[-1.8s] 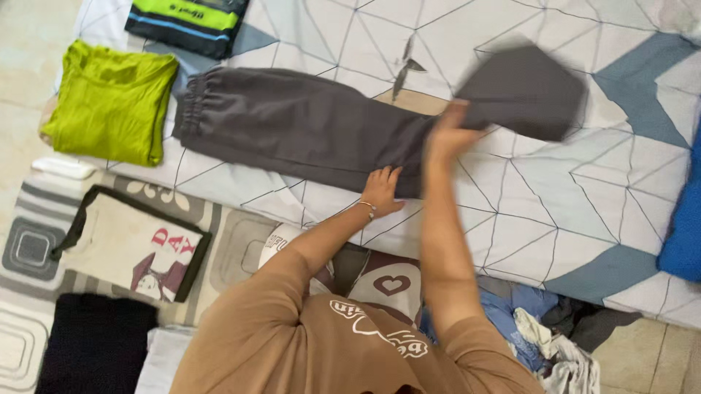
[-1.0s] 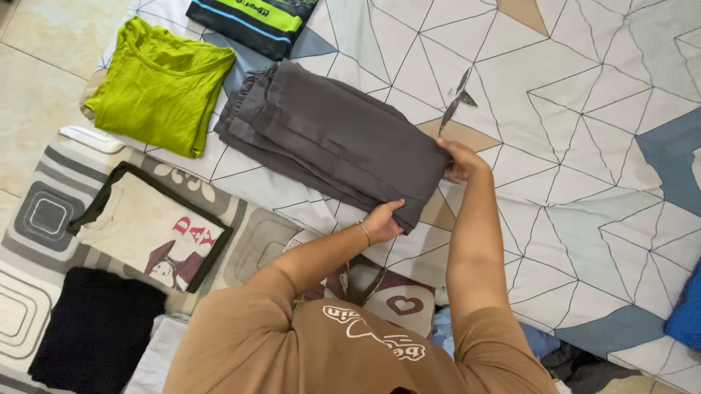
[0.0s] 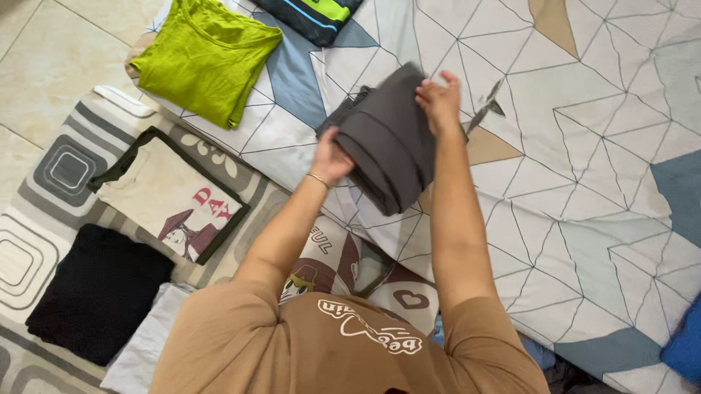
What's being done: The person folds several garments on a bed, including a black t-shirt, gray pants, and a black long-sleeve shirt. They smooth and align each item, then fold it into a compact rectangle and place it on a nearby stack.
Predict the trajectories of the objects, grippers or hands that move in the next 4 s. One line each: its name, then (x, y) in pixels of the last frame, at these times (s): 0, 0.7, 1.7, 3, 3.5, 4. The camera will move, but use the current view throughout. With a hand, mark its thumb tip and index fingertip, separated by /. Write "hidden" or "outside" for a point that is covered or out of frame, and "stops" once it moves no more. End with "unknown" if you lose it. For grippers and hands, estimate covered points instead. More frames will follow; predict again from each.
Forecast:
gray pants: (386, 140) (397, 125) (377, 173) outside outside outside
left hand: (339, 130)/(358, 130) (378, 126)/(372, 97) (336, 153)/(339, 162) outside (40, 319)/(17, 323) (140, 221)/(129, 204)
right hand: (431, 85)/(444, 77) (398, 153)/(425, 138) (416, 193)/(410, 191) (98, 257)/(96, 228) (168, 210)/(167, 192) (281, 201)/(286, 182)

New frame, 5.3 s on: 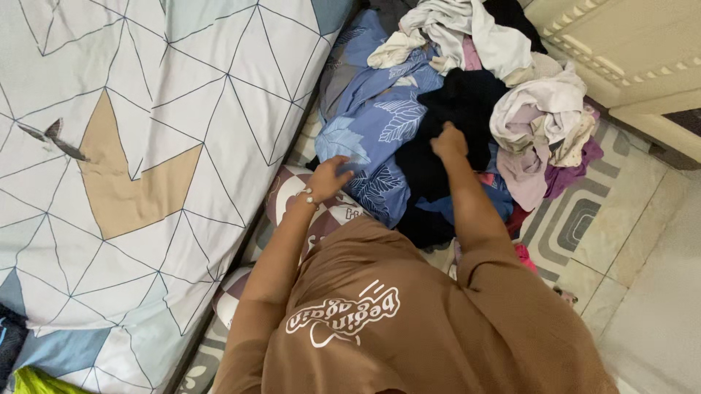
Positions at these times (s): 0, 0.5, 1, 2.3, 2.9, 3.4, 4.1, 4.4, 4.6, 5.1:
black long-sleeve garment: (449, 131) (295, 162) (208, 155) (198, 201) (124, 152) (153, 164) (164, 183) (164, 180) (167, 183) (172, 185)
left hand: (353, 173)/(347, 158) (285, 125)/(304, 121) (118, 139)/(133, 112) (211, 219)/(194, 216) (105, 268)/(68, 273) (188, 226)/(167, 224) (210, 204)/(197, 205) (184, 202)/(181, 205) (109, 277)/(109, 280) (240, 185)/(224, 188)
right hand: (424, 143)/(441, 124) (315, 206)/(308, 187) (325, 195)/(310, 172) (281, 220)/(266, 215) (223, 165)/(210, 155) (227, 148)/(211, 110) (275, 218)/(272, 207) (290, 215)/(285, 206) (306, 195)/(298, 187) (252, 164)/(244, 156)

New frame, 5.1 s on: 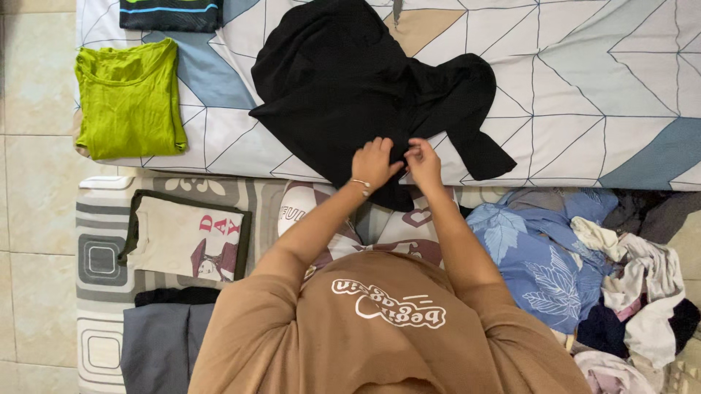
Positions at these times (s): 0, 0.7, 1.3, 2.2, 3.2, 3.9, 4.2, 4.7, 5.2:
black long-sleeve garment: (361, 101) (340, 84) (344, 83) (352, 90) (375, 121) (390, 118) (416, 115) (433, 117) (405, 101)
left hand: (393, 159)/(384, 147) (359, 107)/(364, 109) (350, 114)/(339, 92) (345, 139)/(330, 121) (369, 111)/(365, 95) (308, 62)/(300, 35) (404, 147)/(413, 136) (376, 112)/(372, 76) (336, 44)/(325, 32)
right hand: (406, 156)/(409, 146) (404, 119)/(402, 97) (407, 102)/(406, 112) (418, 105)/(425, 110) (379, 118)/(383, 94) (456, 108)/(474, 101) (387, 130)/(393, 104) (474, 109)/(453, 77) (490, 76)/(489, 65)

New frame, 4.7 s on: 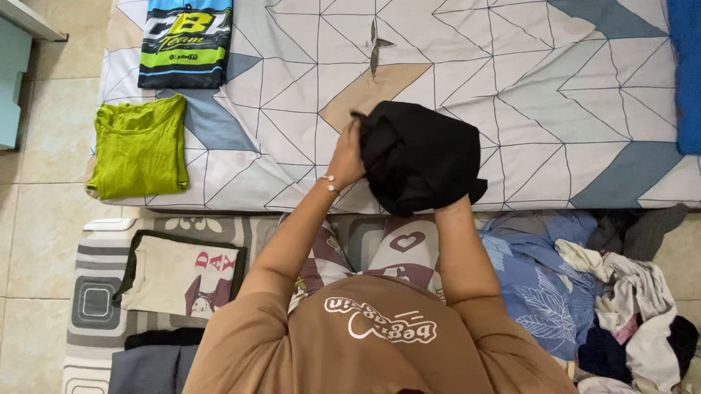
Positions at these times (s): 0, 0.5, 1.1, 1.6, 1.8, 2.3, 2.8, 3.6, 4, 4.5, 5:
black long-sleeve garment: (418, 155) (394, 145) (399, 146) (391, 117) (391, 118) (368, 138) (388, 114) (364, 121) (375, 133) (385, 146) (390, 173)
left hand: (369, 154)/(363, 123) (332, 99)/(323, 90) (370, 184)/(358, 174) (299, 87)/(301, 96) (309, 52)/(301, 49) (387, 179)/(384, 151) (389, 53)/(397, 52) (282, 42)/(279, 18) (273, 53)/(286, 51) (273, 95)/(280, 90) (417, 138)/(414, 126)
right hand: (451, 145)/(431, 121) (467, 122)/(466, 114) (394, 188)/(407, 175) (515, 103)/(509, 98) (491, 63)/(492, 63) (397, 168)/(404, 164) (444, 116)/(442, 118) (425, 134)/(423, 115) (456, 127)/(472, 115) (475, 124)/(479, 122) (426, 137)/(429, 133)

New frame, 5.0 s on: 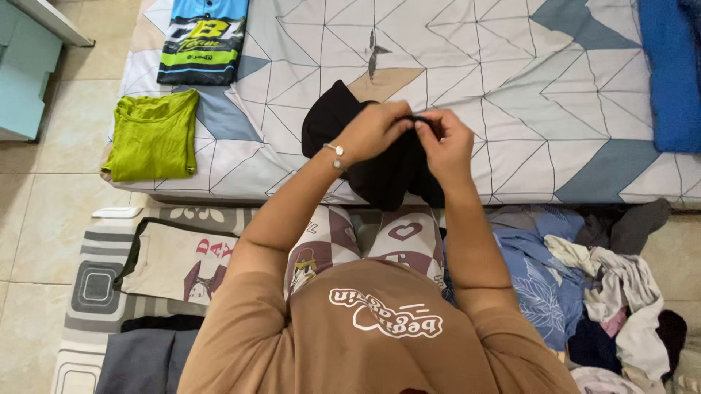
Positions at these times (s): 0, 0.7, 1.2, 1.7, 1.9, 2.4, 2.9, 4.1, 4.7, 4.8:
black long-sleeve garment: (381, 159) (349, 115) (342, 118) (338, 110) (338, 116) (353, 114) (347, 129) (355, 140) (360, 138) (363, 132)
left hand: (409, 125)/(405, 114) (305, 0)/(304, 3) (320, 16)/(325, 20) (304, 3)/outside (299, 3)/outside (265, 13)/(268, 8) (298, 33)/(301, 21) (357, 68)/(357, 54) (355, 67)/(355, 54) (349, 70)/(349, 57)
right hand: (417, 125)/(419, 121) (391, 175)/(406, 170) (351, 216)/(371, 213) (353, 197)/(359, 189) (360, 188)/(362, 180) (436, 138)/(425, 125) (387, 189)/(399, 190) (378, 104)/(374, 92) (405, 95)/(403, 87) (407, 102)/(406, 96)

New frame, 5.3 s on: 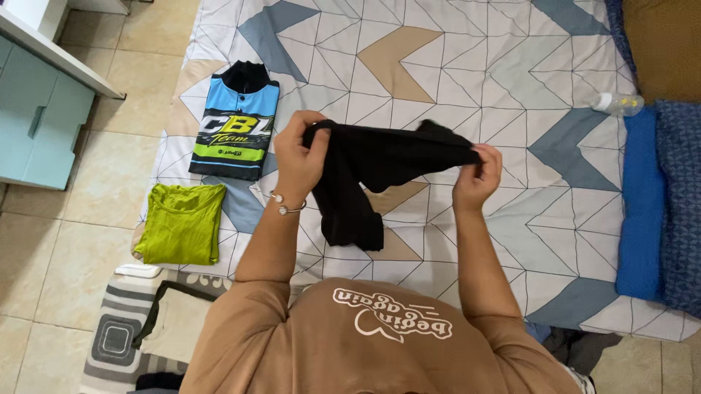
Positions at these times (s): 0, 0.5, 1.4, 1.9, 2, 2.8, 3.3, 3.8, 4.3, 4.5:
black long-sleeve garment: (367, 164) (372, 191) (373, 128) (379, 147) (368, 165) (366, 180) (366, 181) (365, 177) (366, 199) (363, 193)
left hand: (325, 127)/(325, 122) (314, 152)/(308, 146) (296, 72)/(284, 70) (300, 182)/(297, 178) (301, 204)/(300, 200) (275, 204)/(265, 228) (288, 202)/(264, 215) (284, 210)/(274, 218) (275, 218)/(276, 227) (284, 213)/(278, 220)
right hand: (464, 159)/(466, 151) (474, 182)/(479, 175) (580, 110)/(586, 104) (512, 200)/(516, 195) (483, 227)/(488, 218) (466, 225)/(498, 245) (469, 215)/(463, 221) (512, 209)/(502, 202) (494, 255)/(493, 259) (508, 219)/(511, 223)

